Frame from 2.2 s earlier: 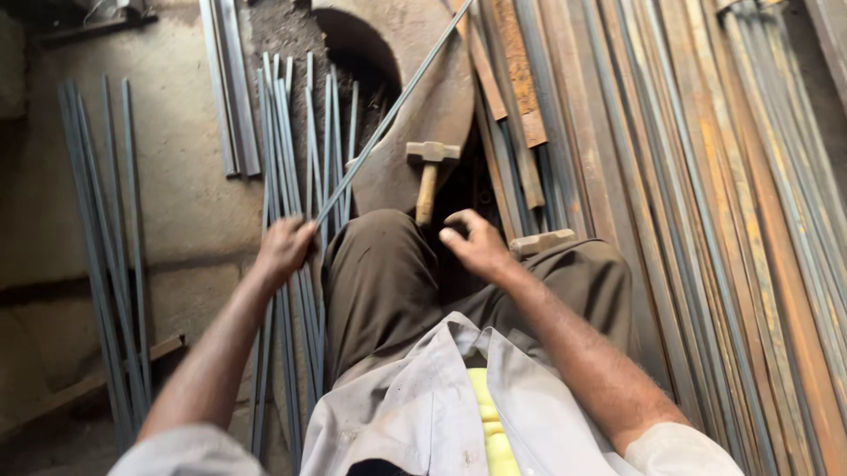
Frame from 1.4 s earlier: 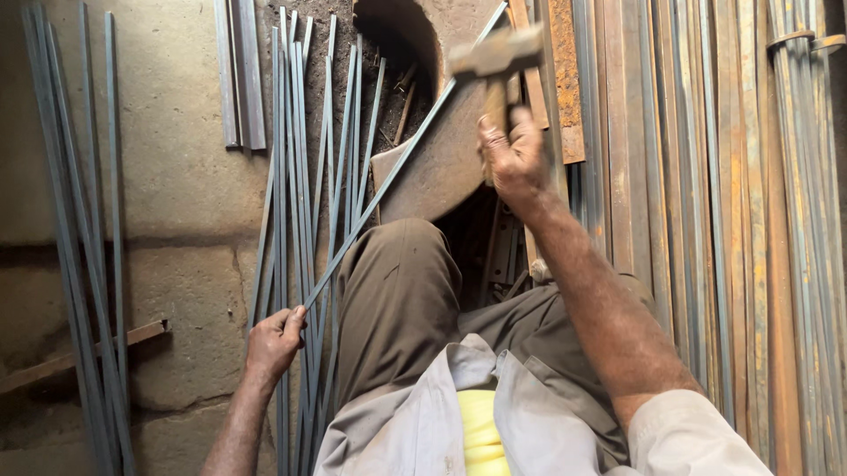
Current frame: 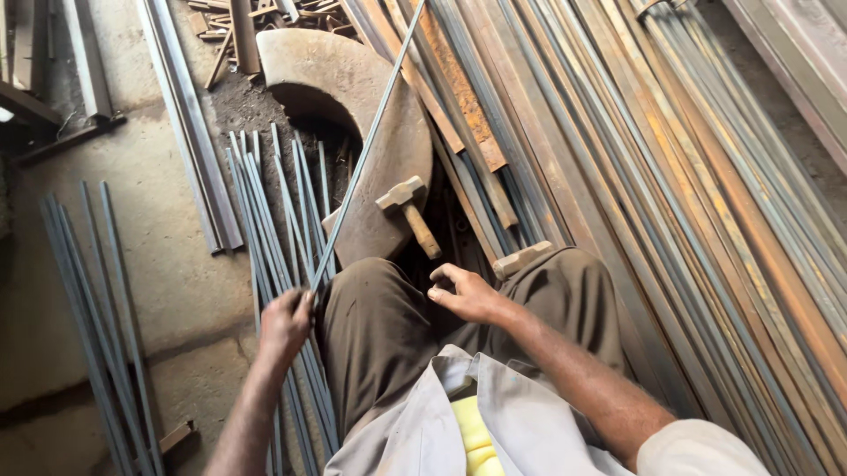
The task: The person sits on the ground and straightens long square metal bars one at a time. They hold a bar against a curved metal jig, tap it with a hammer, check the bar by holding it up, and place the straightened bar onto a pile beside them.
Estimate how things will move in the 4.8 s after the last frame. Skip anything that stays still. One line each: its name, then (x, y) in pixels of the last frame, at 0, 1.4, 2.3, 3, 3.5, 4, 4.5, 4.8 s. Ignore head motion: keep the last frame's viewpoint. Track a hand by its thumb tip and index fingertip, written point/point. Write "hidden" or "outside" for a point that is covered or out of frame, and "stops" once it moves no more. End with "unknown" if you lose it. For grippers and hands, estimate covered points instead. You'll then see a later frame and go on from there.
small sledge hammer with wooden handle: (410, 209) (410, 209) (413, 207) (401, 117) (379, 115) (396, 208) (406, 216) (406, 216)
long square blue-grey metal bar: (368, 145) (483, 102) (366, 172) (374, 161) (370, 173) (364, 188) (365, 144) (427, 147)
left hand: (311, 291)/(308, 295) (485, 132)/(519, 127) (333, 276)/(340, 286) (336, 272)/(340, 276) (332, 285)/(339, 295) (325, 310)/(331, 321) (322, 291)/(326, 302) (428, 231)/(436, 238)
right hand: (432, 293)/(434, 278) (570, 198)/(499, 205) (428, 242)/(439, 217) (412, 165)/(420, 158) (396, 163)/(405, 155) (405, 233)/(419, 235) (435, 259)/(442, 244) (476, 287)/(461, 293)

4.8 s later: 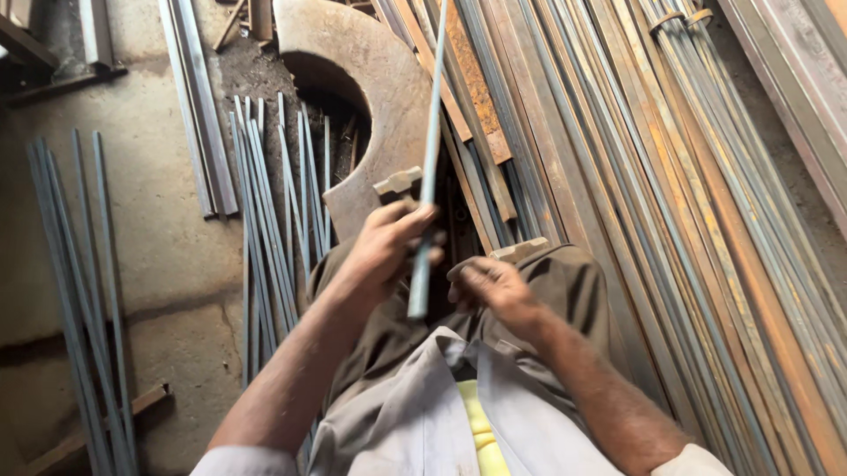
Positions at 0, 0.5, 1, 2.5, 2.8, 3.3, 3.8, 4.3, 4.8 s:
long square blue-grey metal bar: (434, 126) (511, 86) (512, 86) (123, 323) (109, 383) (118, 411) hidden hidden hidden
long square blue-grey metal bar: hidden hidden hidden hidden hidden (280, 347) (263, 319) (306, 296) (268, 316)
left hand: (426, 208)/(433, 217) (512, 128)/(535, 137) (510, 125)/(538, 116) (183, 452)/(183, 472) outside (303, 377)/(293, 386) (278, 378)/(281, 392) (265, 405)/(264, 414) (224, 416)/(233, 431)
right hand: (467, 271)/(452, 276) (588, 204)/(524, 193) (591, 187)/(527, 202) (480, 297)/(476, 282) (491, 304)/(485, 289) (485, 313)/(477, 300) (454, 319)/(453, 304) (390, 192)/(380, 177) (355, 231)/(356, 220)

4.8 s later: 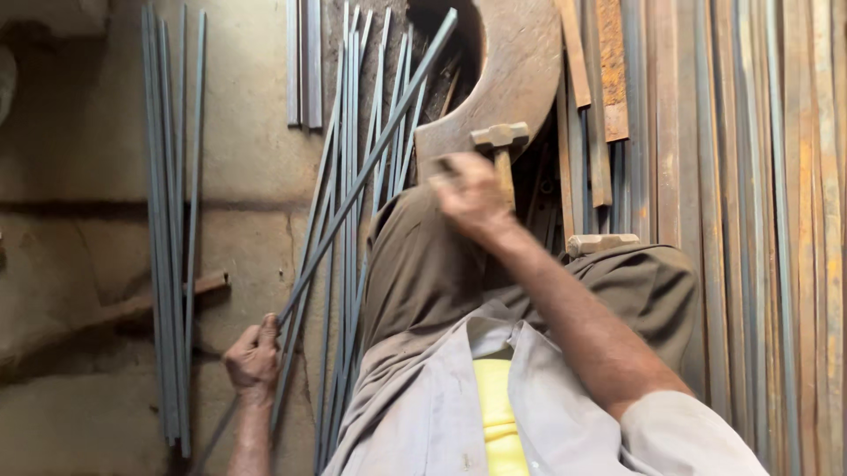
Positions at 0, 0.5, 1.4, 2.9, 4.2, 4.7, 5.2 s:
small sledge hammer with wooden handle: (502, 153) (502, 152) (509, 84) (499, 149) (500, 153) (501, 150) (545, 50)
long square blue-grey metal bar: (327, 238) (309, 302) (305, 301) (303, 272) (337, 294) (342, 306) (321, 306)
left hand: (270, 318)/(275, 334) (263, 349)/(250, 366) (266, 347)/(243, 367) (264, 336)/(252, 343) (303, 319)/(321, 318) (325, 322)/(316, 334) (296, 336)/(288, 351)
right hand: (438, 177)/(441, 165) (491, 169)/(495, 178) (489, 136)/(504, 126) (493, 168)/(494, 182) (503, 191)/(504, 209) (505, 164)/(495, 178) (533, 113)/(534, 126)

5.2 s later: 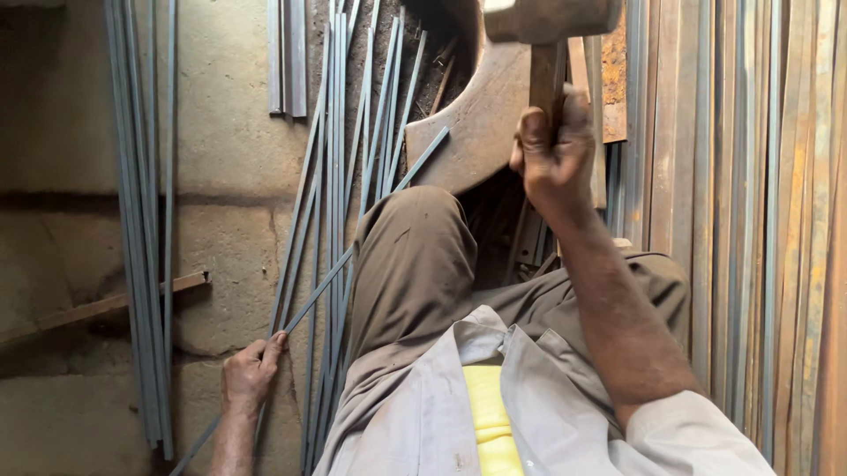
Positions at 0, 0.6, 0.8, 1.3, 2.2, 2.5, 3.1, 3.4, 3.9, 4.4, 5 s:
small sledge hammer with wooden handle: (548, 53) (536, 38) (464, 130) (481, 151) (514, 160) (514, 160) (514, 160) (514, 160) (514, 160) (514, 160) (499, 102)
long square blue-grey metal bar: (307, 304) (303, 305) (304, 300) (397, 183) (608, 128) (720, 91) (732, 100) (730, 97) (724, 97) (438, 113) (400, 167)
left hand: (281, 335)/(272, 350) (283, 338)/(260, 361) (282, 338)/(260, 359) (339, 256)/(335, 251) (603, 145)/(606, 159) (684, 105)/(707, 120) (686, 89)/(709, 107) (683, 96)/(705, 103) (685, 88)/(716, 90) (351, 209)/(367, 179) (323, 259)/(337, 226)
right hand: (532, 119)/(531, 131) (516, 108)/(524, 111) (463, 156)/(480, 148) (483, 192)/(495, 188) (608, 258)/(563, 259) (776, 220)/(682, 206) (777, 210)/(714, 223) (782, 209)/(716, 226) (769, 212)/(698, 223) (510, 203)/(515, 192) (511, 124)/(504, 143)

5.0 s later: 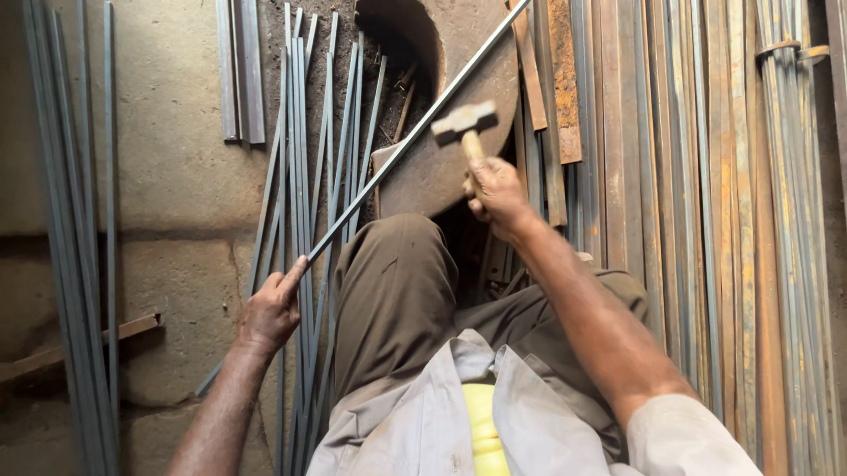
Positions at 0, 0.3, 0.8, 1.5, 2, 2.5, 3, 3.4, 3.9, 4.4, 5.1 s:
small sledge hammer with wooden handle: (470, 138) (520, 77) (464, 170) (460, 190) stops
long square blue-grey metal bar: (367, 192) (367, 193) (358, 202) (471, 109) (666, 102) (663, 99) (504, 101) (387, 191) (153, 255) (97, 338) (90, 319)
left hand: (290, 291)/(304, 255) (288, 295)/(304, 259) (276, 313)/(272, 294) (414, 221)/(418, 223) (655, 145)/(679, 160) (646, 138)/(675, 129) (502, 128)/(505, 141) (332, 324)/(327, 330) (194, 370)/(197, 389) (125, 392)/(80, 381) (293, 334)/(281, 337)
right hand: (476, 151)/(469, 168) (486, 113)/(497, 111) (454, 201)/(459, 212) (503, 274)/(494, 267) (747, 287)/(650, 261) (758, 266)/(669, 260) (515, 303)/(494, 297) (521, 272)/(516, 261) (501, 282)/(502, 268) (506, 294)/(509, 279) (492, 303)/(496, 290)

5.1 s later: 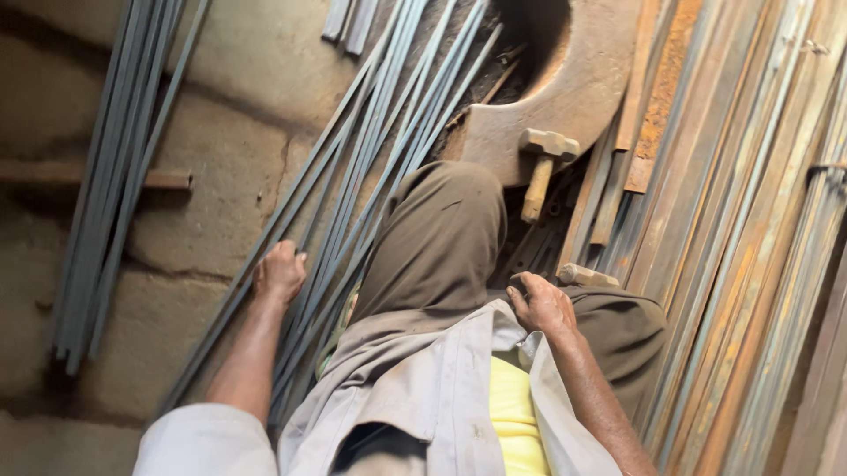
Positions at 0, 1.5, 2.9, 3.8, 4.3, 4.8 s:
small sledge hammer with wooden handle: (544, 163) (526, 159) (536, 165) (541, 163) (838, 81) (833, 60)
long square blue-grey metal bar: (302, 212) (292, 231) (294, 220) (297, 188) (315, 189) (310, 184)
left hand: (306, 250)/(293, 248) (226, 274)/(204, 288) (239, 247)/(204, 268) (244, 210)/(218, 229) (245, 218)/(231, 227) (237, 212)/(219, 227)
right hand: (511, 291)/(517, 280) (512, 192)/(524, 192) (535, 181)/(527, 196) (547, 169)/(529, 183) (689, 111)/(732, 90) (803, 100)/(786, 73)

